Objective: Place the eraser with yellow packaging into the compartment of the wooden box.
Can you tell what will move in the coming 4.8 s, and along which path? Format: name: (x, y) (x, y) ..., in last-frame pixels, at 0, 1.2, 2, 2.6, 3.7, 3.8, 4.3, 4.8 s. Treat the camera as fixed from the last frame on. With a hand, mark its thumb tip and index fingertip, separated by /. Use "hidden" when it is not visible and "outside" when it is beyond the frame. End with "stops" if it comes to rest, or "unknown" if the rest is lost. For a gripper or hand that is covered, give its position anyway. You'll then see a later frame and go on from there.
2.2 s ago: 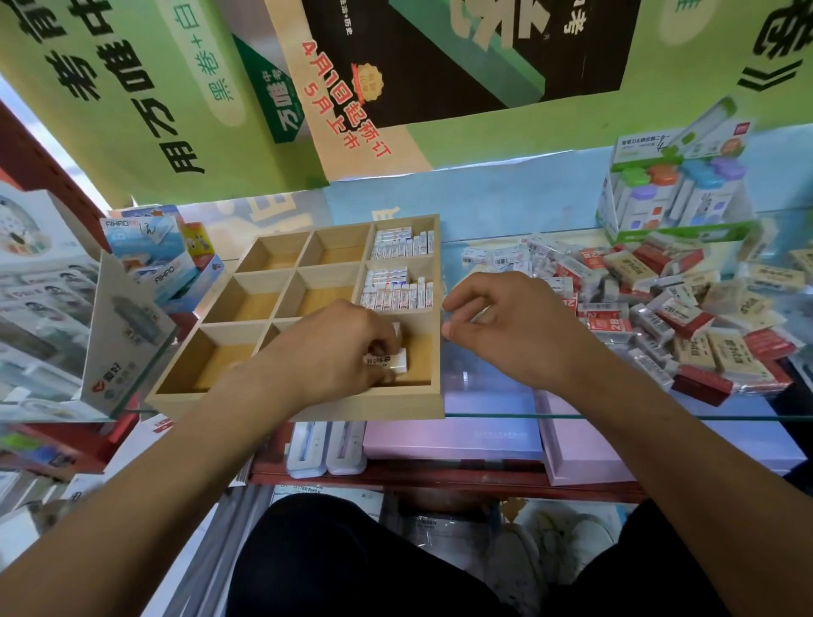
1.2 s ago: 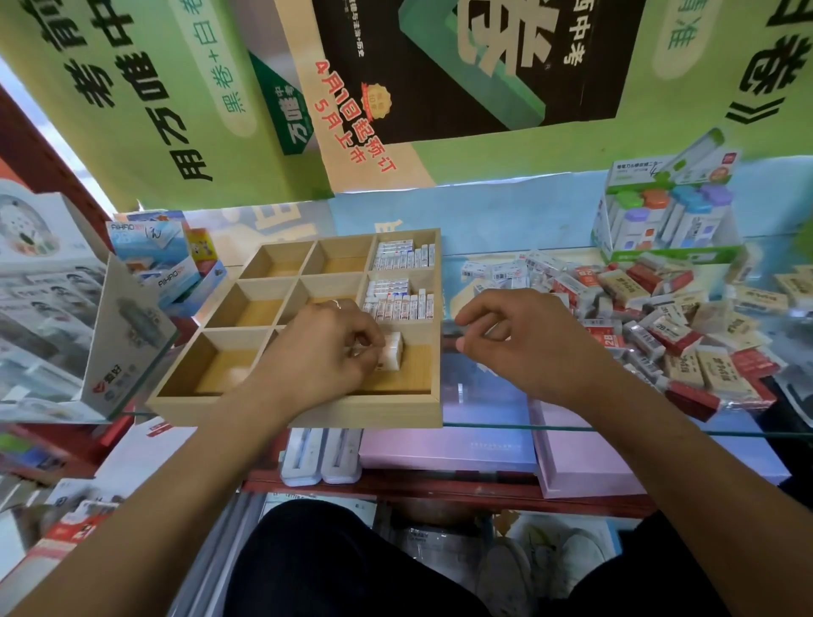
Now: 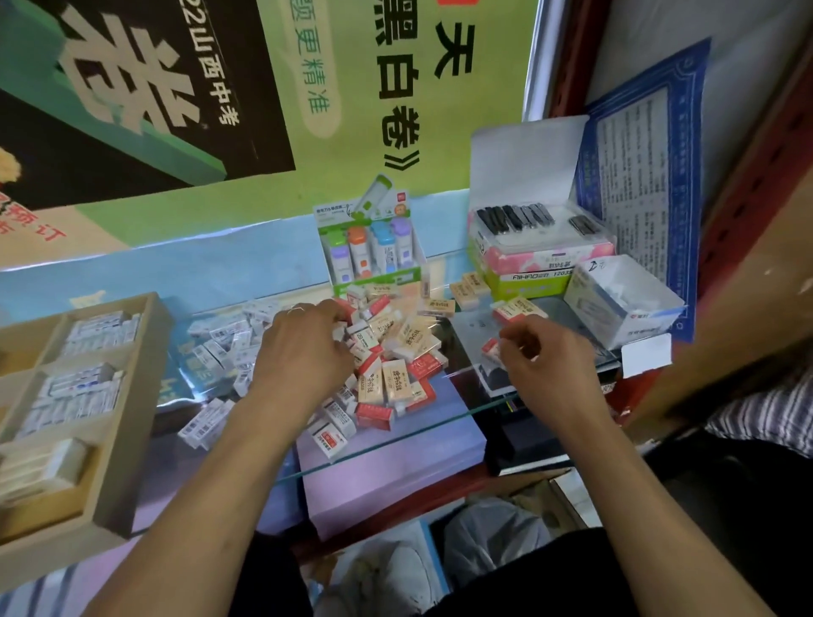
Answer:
yellow-sleeved eraser: hidden (323, 342) (20, 472) (29, 496) outside (14, 517) (2, 523) outside
yellow-sleeved eraser: (413, 338) (386, 321) (171, 385) (138, 398) (89, 435) (88, 438) (72, 446) outside
left hand: (335, 345)/(346, 309) (339, 360)/(330, 314) (35, 449)/(3, 434) (23, 511)/(41, 475) outside/(8, 492) (17, 521)/(45, 492) (11, 504)/(15, 485) outside
right hand: (507, 339)/(502, 338) (396, 324)/(394, 302) (171, 400)/(174, 378) (137, 419)/(140, 397) (84, 444)/(96, 431) (88, 449)/(92, 435) (81, 474)/(76, 447) (71, 455)/(77, 432)

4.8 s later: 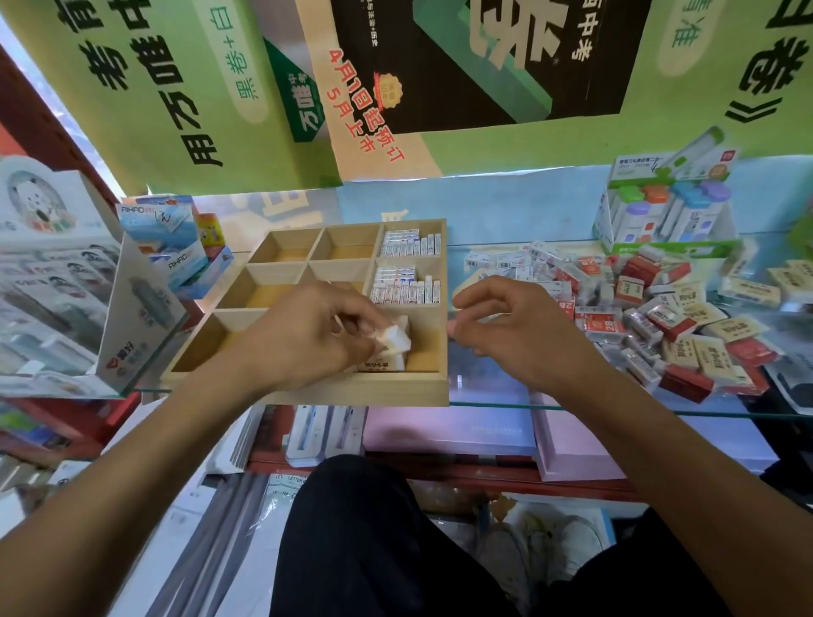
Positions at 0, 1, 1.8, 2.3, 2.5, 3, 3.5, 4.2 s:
yellow-sleeved eraser: (751, 291) (751, 291) (794, 296) outside outside (708, 312) (499, 323) (399, 324)
yellow-sleeved eraser: hidden hidden hidden outside outside (777, 299) (546, 308) (430, 309)
left hand: (380, 347)/(392, 328) (540, 310)/(574, 307) (775, 304)/(794, 289) (810, 303)/outside outside (699, 324)/(766, 291) (494, 337)/(495, 294) (392, 336)/(401, 298)
right hand: (445, 324)/(450, 308) (624, 312)/(624, 306) outside outside outside (776, 324)/(797, 285) (558, 322)/(554, 292) (430, 315)/(416, 293)

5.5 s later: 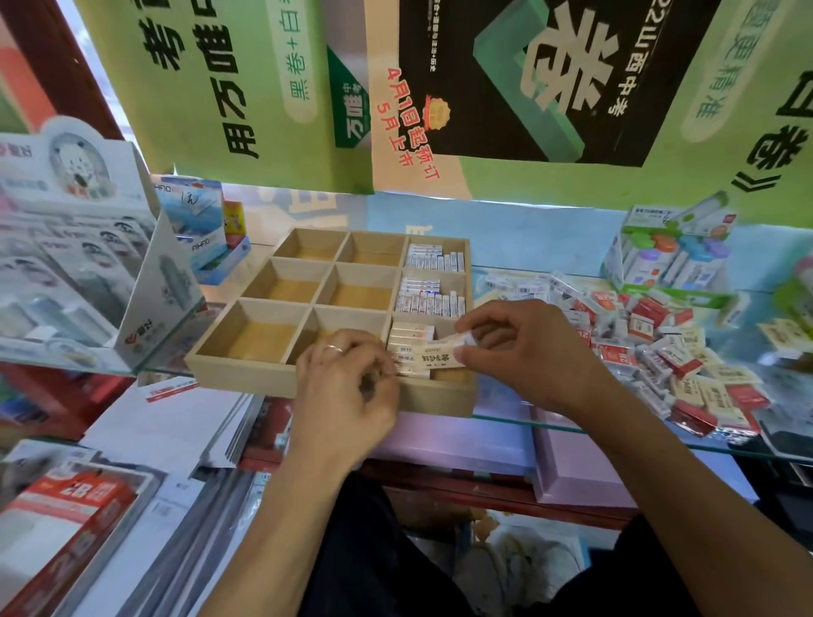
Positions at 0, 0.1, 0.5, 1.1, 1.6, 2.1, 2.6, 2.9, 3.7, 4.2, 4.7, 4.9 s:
yellow-sleeved eraser: (406, 360) (406, 362) (401, 369) (422, 371) (414, 369) (418, 371) hidden hidden hidden hidden hidden hidden
yellow-sleeved eraser: (447, 354) (446, 360) (441, 361) (472, 350) (480, 350) (486, 350) (493, 345) (492, 332) (439, 327) (450, 335) (435, 323) (411, 324)
left hand: (382, 374)/(396, 372) (385, 381)/(398, 380) (384, 384)/(403, 359) (443, 395)/(456, 371) (427, 397)/(433, 367) (438, 396)/(446, 367) (432, 345)/(442, 331) (425, 341)/(440, 324) (436, 330)/(436, 322) (445, 319)/(440, 322) (431, 326)/(417, 337) (405, 323)/(402, 327)
right hand: (453, 351)/(450, 327) (456, 358)/(451, 334) (432, 379)/(436, 349) (477, 353)/(479, 331) (487, 354)/(488, 334) (492, 355)/(498, 336) (500, 348)/(506, 332) (501, 334)/(505, 319) (478, 326)/(476, 325) (501, 338)/(499, 340) (506, 345)/(503, 344) (494, 342)/(489, 343)

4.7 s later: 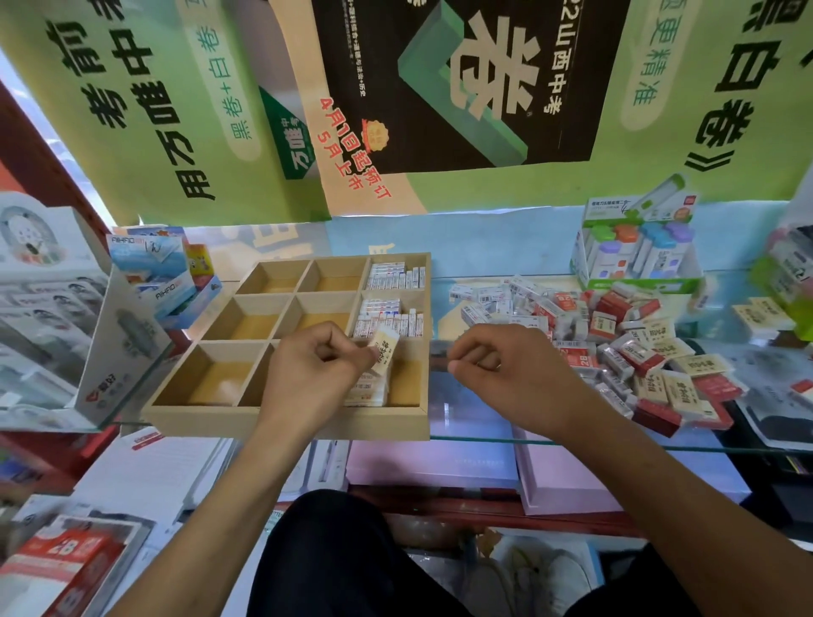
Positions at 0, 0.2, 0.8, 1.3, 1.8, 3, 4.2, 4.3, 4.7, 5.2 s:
yellow-sleeved eraser: (381, 349) (356, 352) (363, 361) (410, 362) (411, 367) (408, 373) (408, 373) (408, 373) (408, 373) hidden
yellow-sleeved eraser: hidden hidden hidden hidden hidden hidden (678, 374) (681, 361) (597, 329) (408, 356)
yellow-sleeved eraser: hidden hidden hidden hidden hidden hidden (723, 351) (740, 345) (648, 339) (475, 352)
left hand: (376, 353)/(360, 366) (348, 353)/(343, 358) (356, 358)/(347, 360) (411, 360)/(402, 374) (403, 378)/(414, 379) (660, 387)/(673, 369) (712, 399)/(706, 341) (710, 388)/(714, 329) (625, 357)/(618, 294) (421, 384)/(419, 336)
right hand: (452, 364)/(448, 364) (438, 363)/(433, 364) (413, 354)/(409, 353) (448, 348)/(448, 348) (463, 356)/(460, 358) (745, 410)/(737, 403) (751, 351)/(751, 339) (775, 340)/(770, 328) (679, 324)/(663, 311) (492, 329)/(479, 324)

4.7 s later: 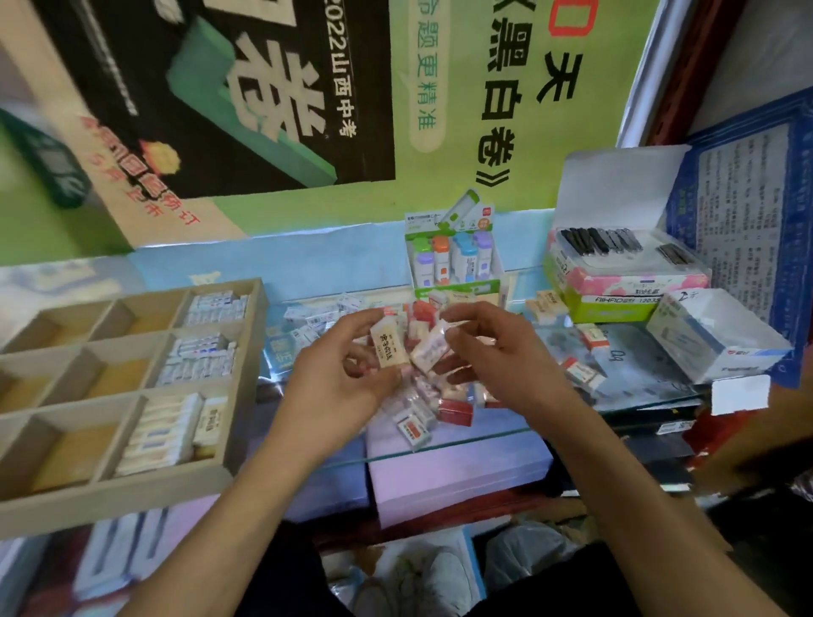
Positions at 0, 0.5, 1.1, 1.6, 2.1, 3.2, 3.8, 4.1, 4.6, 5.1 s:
wooden compartment box: (108, 388) (108, 388) (108, 388) (108, 388) (108, 388) (163, 383) (170, 385) stops
yellow-sleeved eraser: (389, 343) (202, 403) (206, 415) (205, 417) (206, 418) (255, 407) stops
yellow-sleeved eraser: (432, 346) (274, 385) (239, 399) (217, 406) (218, 416) (247, 412) hidden hidden hidden hidden
left hand: (410, 367)/(392, 309) (214, 432)/(211, 378) (206, 441)/(199, 403) (197, 438)/(193, 405) (197, 437)/(195, 403) (201, 432)/(203, 435) (378, 366)/(390, 357) (477, 342)/(479, 323) (487, 354)/(498, 324) (501, 352)/(506, 331)
right hand: (451, 329)/(438, 319) (287, 359)/(273, 356) (235, 370)/(241, 374) (207, 376)/(211, 374) (205, 390)/(217, 391) (219, 482)/(267, 451) (457, 367)/(456, 370) (572, 358)/(562, 347) (565, 369)/(554, 351) (555, 327)/(551, 312)

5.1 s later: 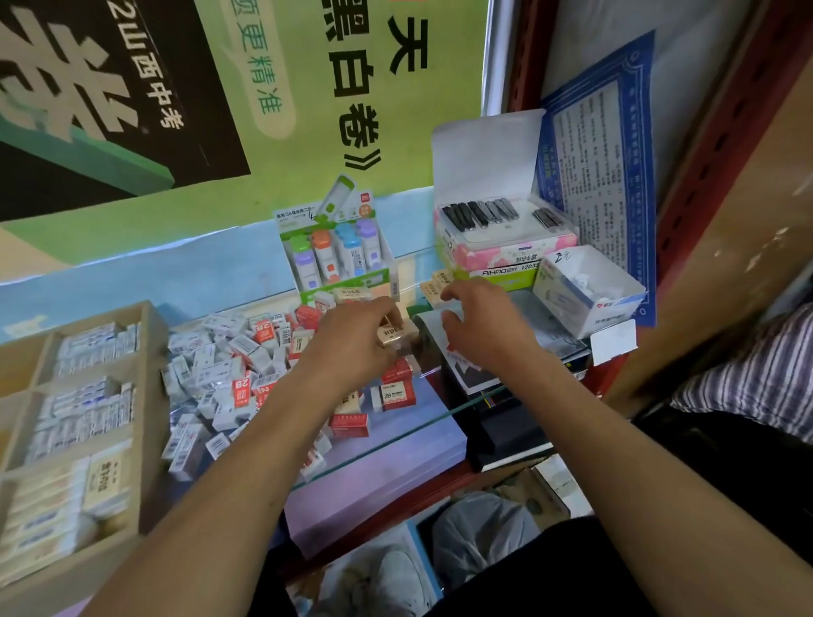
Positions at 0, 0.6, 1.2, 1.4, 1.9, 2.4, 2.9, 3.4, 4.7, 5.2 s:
yellow-sleeved eraser: (395, 335) (350, 285) (165, 380) (34, 451) outside outside outside outside outside outside
yellow-sleeved eraser: (438, 290) (415, 296) (242, 382) (169, 410) (27, 479) (43, 462) outside outside outside outside
left hand: (398, 346)/(400, 323) (356, 299)/(349, 279) (183, 402)/(155, 372) (60, 470)/(8, 442) outside (4, 525)/outside outside outside outside outside
right hand: (448, 310)/(443, 294) (421, 306)/(421, 287) (263, 368)/(235, 368) (184, 381)/(164, 393) (2, 481)/(4, 480) (15, 518)/(12, 472) outside outside outside outside

